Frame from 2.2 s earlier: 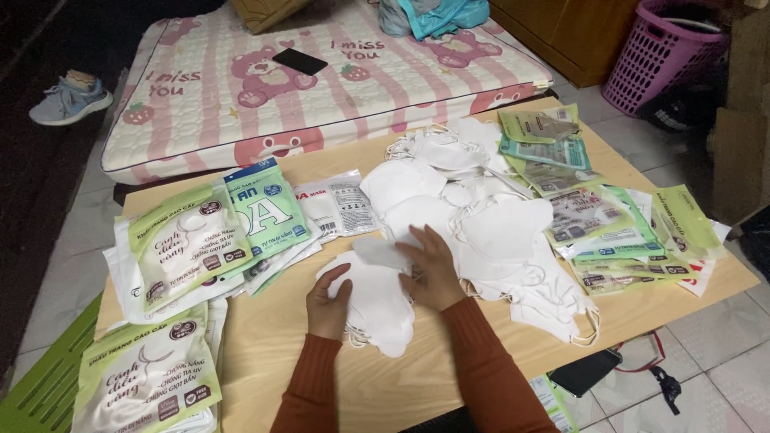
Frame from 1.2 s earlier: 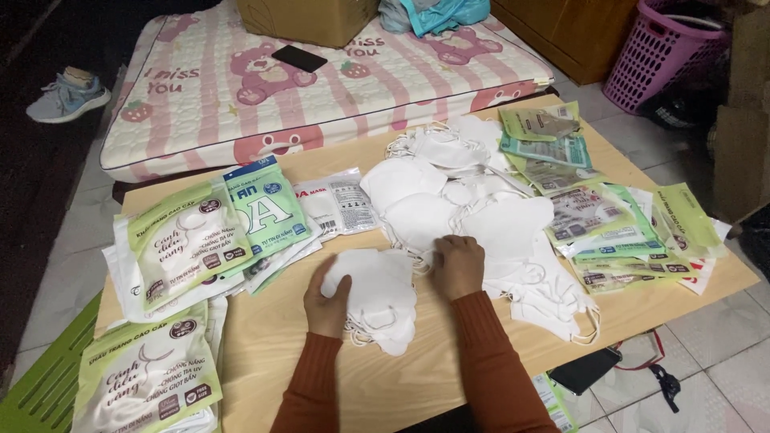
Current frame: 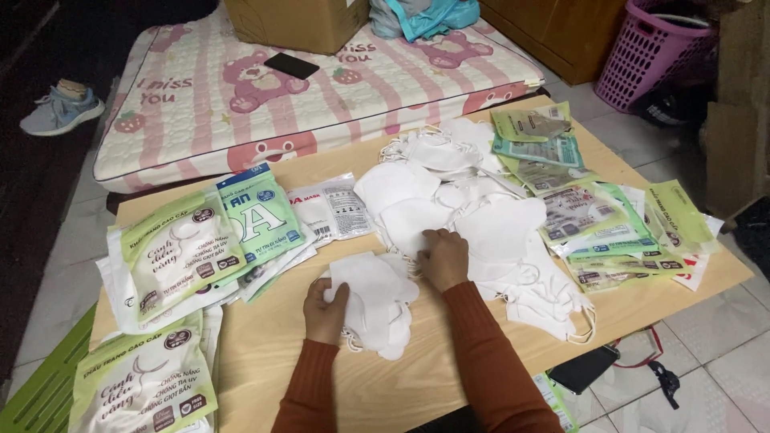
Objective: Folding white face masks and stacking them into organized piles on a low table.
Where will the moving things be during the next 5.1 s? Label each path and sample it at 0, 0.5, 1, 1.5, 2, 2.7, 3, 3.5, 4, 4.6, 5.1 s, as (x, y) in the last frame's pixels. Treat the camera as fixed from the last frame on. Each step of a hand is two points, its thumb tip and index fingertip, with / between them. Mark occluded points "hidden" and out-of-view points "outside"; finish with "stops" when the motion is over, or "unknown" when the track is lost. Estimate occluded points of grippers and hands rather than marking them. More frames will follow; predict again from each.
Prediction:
white face mask: (415, 224) (419, 227) (427, 229) (373, 279) (369, 285) (367, 283) hidden hidden hidden hidden hidden
white face mask: hidden hidden hidden (418, 220) (418, 220) (418, 226) (373, 276) (373, 279) hidden hidden hidden
white face mask: hidden hidden hidden hidden hidden hidden (426, 222) (416, 231) (375, 260) (378, 249) (359, 271)
left hand: (348, 289)/(343, 287) (348, 288)/(344, 270) (349, 290)/(353, 278) (336, 277)/(342, 276) (333, 279)/(341, 275) (329, 277)/(337, 272) (347, 273)/(355, 279) (348, 278)/(329, 260) (327, 275)/(335, 270) (325, 273)/(331, 265) (342, 277)/(335, 270)
right hand: (424, 254)/(425, 237) (434, 230)/(440, 215) (457, 213)/(457, 209) (394, 245)/(393, 237) (398, 265)/(380, 244) (439, 217)/(439, 210) (397, 252)/(394, 243) (434, 224)/(443, 207) (403, 230)/(399, 221) (414, 223)/(411, 222) (393, 233)/(390, 222)

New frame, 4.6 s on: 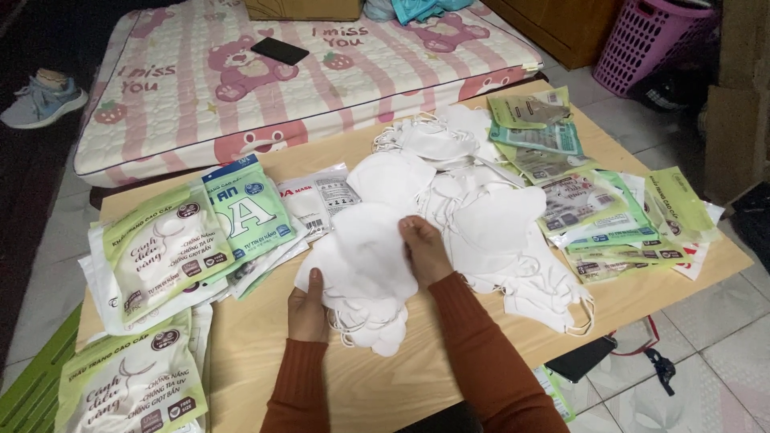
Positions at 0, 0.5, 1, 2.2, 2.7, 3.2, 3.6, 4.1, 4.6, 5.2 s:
white face mask: (368, 249) (348, 272) (349, 277) hidden hidden hidden hidden hidden hidden hidden
white face mask: (390, 179) (390, 179) (389, 196) (357, 281) (357, 281) (357, 281) (357, 281) hidden hidden hidden
small bunch of white face masks: hidden hidden hidden (380, 187) (395, 194) (439, 208) (432, 205) stops
white face mask: hidden hidden hidden (388, 232) (388, 232) (388, 232) (392, 245) (359, 277) (342, 279) (417, 216)
stack of white face masks: (367, 313) (367, 313) (367, 313) (367, 313) (367, 313) (367, 313) (367, 313) (367, 313) (352, 302) (414, 240)
left hand: (313, 275)/(319, 266) (331, 278)/(324, 271) (343, 281)/(313, 266) (331, 279)/(335, 273) (332, 280)/(336, 275) (335, 279)/(339, 277) (330, 277)/(335, 274) (314, 276)/(309, 255) (283, 280)/(305, 272) (310, 278)/(316, 274)
right hand: (404, 221)/(401, 221) (382, 232)/(379, 222) (405, 200)/(412, 192) (393, 207)/(406, 196) (412, 203)/(424, 199) (446, 226)/(459, 216) (408, 252)/(416, 241) (413, 244)/(413, 238) (356, 291)/(381, 245) (417, 244)/(447, 202)

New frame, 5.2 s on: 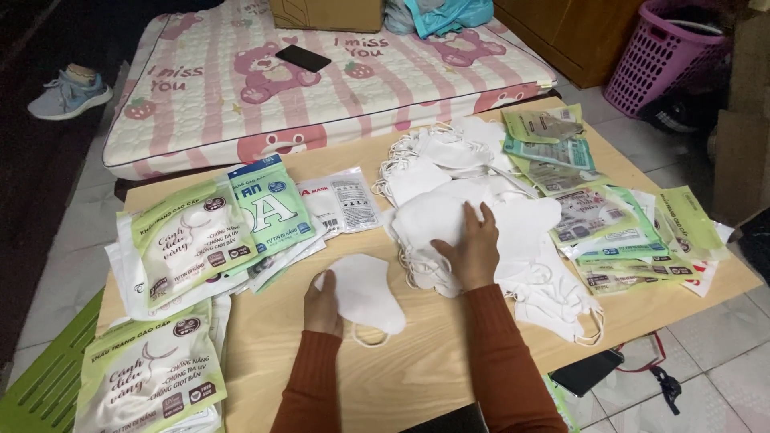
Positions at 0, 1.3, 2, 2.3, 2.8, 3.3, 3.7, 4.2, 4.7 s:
white face mask: (436, 216) (434, 228) (368, 277) (367, 290) (367, 290) hidden hidden hidden hidden
white face mask: hidden hidden (424, 225) (422, 229) (376, 244) (362, 287) (362, 287) hidden hidden
white face mask: hidden hidden hidden hidden hidden (417, 233) (420, 232) (371, 270) (360, 284)
left hand: (327, 273)/(332, 269) (340, 281)/(344, 268) (329, 265)/(338, 265) (340, 277)/(325, 254) (319, 263)/(334, 258) (338, 278)/(318, 254) (334, 281)/(334, 267) (328, 270)/(335, 263) (330, 278)/(328, 262)
right hand: (434, 244)/(466, 205) (450, 232)/(463, 213) (398, 264)/(399, 256) (430, 252)/(445, 226) (407, 259)/(408, 251) (429, 258)/(448, 231) (438, 245)/(440, 234) (399, 274)/(402, 259) (419, 268)/(433, 241)

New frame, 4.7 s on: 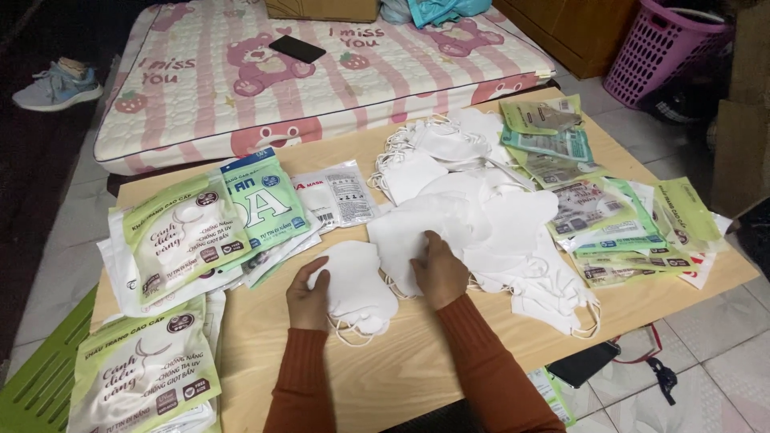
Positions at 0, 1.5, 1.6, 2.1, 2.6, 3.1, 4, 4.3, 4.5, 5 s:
white face mask: (407, 241) (357, 289) (357, 289) (357, 289) hidden hidden hidden hidden hidden hidden
white face mask: hidden (410, 236) (411, 237) (408, 237) (364, 282) (364, 286) hidden hidden hidden hidden
white face mask: hidden hidden hidden hidden (418, 227) (422, 231) (365, 291) (365, 291) hidden hidden
white face mask: hidden hidden hidden hidden hidden hidden (415, 234) (407, 231) (367, 266) (362, 273)
left hand: (325, 275)/(323, 258) (326, 271)/(321, 257) (328, 272)/(320, 254) (316, 264)/(321, 261) (330, 273)/(329, 262) (330, 276)/(333, 264) (331, 274)/(333, 268) (331, 272)/(332, 272) (318, 264)/(325, 269) (336, 268)/(333, 264)
right hand: (414, 264)/(428, 236) (415, 249)/(419, 238) (420, 246)/(434, 223) (430, 235)/(434, 234) (416, 245)/(420, 237) (444, 229)/(444, 225) (443, 238)/(450, 230) (447, 233)/(451, 231) (418, 259)/(419, 255) (417, 240)/(427, 233)

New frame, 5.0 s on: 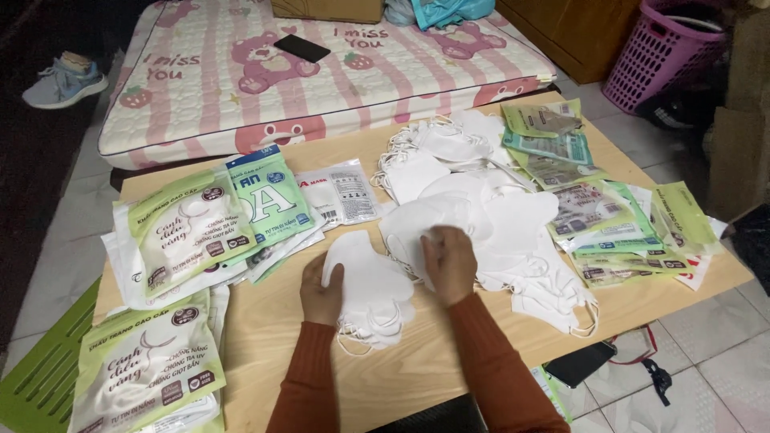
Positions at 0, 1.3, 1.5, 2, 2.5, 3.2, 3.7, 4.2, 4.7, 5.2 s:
white face mask: (421, 226) (379, 283) (379, 283) (379, 283) hidden hidden hidden hidden hidden hidden
white face mask: hidden (431, 234) (427, 234) (421, 235) (368, 279) (377, 284) hidden hidden hidden hidden
white face mask: hidden hidden hidden hidden hidden (419, 237) (373, 272) (374, 286) hidden hidden
white face mask: hidden hidden hidden hidden hidden hidden hidden (431, 234) (377, 274) (373, 280)
left hand: (340, 266)/(338, 262) (347, 277)/(352, 265) (348, 277)/(352, 265) (347, 278)/(351, 266) (327, 259)/(336, 262) (346, 278)/(349, 262) (337, 263)/(339, 266) (351, 278)/(348, 270) (339, 270)/(343, 272) (344, 269)/(333, 256)
right hand: (422, 240)/(432, 233) (465, 218)/(472, 209) (442, 227)/(457, 213) (442, 226)/(444, 224) (387, 260)/(389, 260) (441, 234)/(449, 222) (402, 251)/(400, 247) (451, 233)/(462, 223) (398, 252)/(401, 247) (430, 247)/(439, 231)

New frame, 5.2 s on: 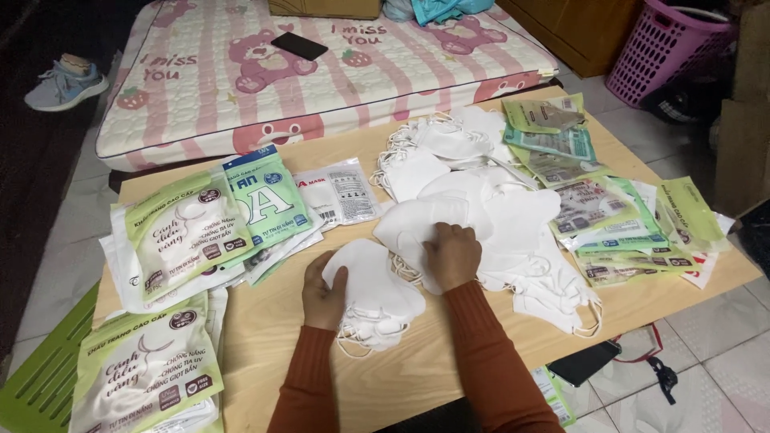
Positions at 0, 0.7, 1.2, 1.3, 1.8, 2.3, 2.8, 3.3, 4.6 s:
white face mask: (417, 226) (364, 268) (374, 283) (374, 283) hidden hidden hidden hidden hidden
white face mask: hidden (426, 227) (424, 232) (424, 232) (378, 268) (373, 287) hidden hidden hidden
white face mask: hidden hidden hidden hidden hidden (422, 232) (400, 243) (371, 283) hidden
white face mask: hidden hidden hidden hidden hidden hidden hidden (421, 231) (362, 270)
left hand: (343, 269)/(332, 255) (315, 261)/(318, 252) (337, 271)/(337, 255) (338, 272)/(339, 258) (332, 263)/(340, 259) (345, 272)/(340, 255) (342, 269)/(346, 263) (345, 267)/(343, 263) (331, 265)/(335, 269)
right hand: (429, 245)/(438, 229) (391, 265)/(389, 263) (442, 235)/(450, 222) (444, 234)/(447, 226) (402, 246)/(407, 235) (439, 234)/(447, 219) (430, 227)/(436, 225) (431, 235)/(437, 222) (386, 253)/(390, 246)

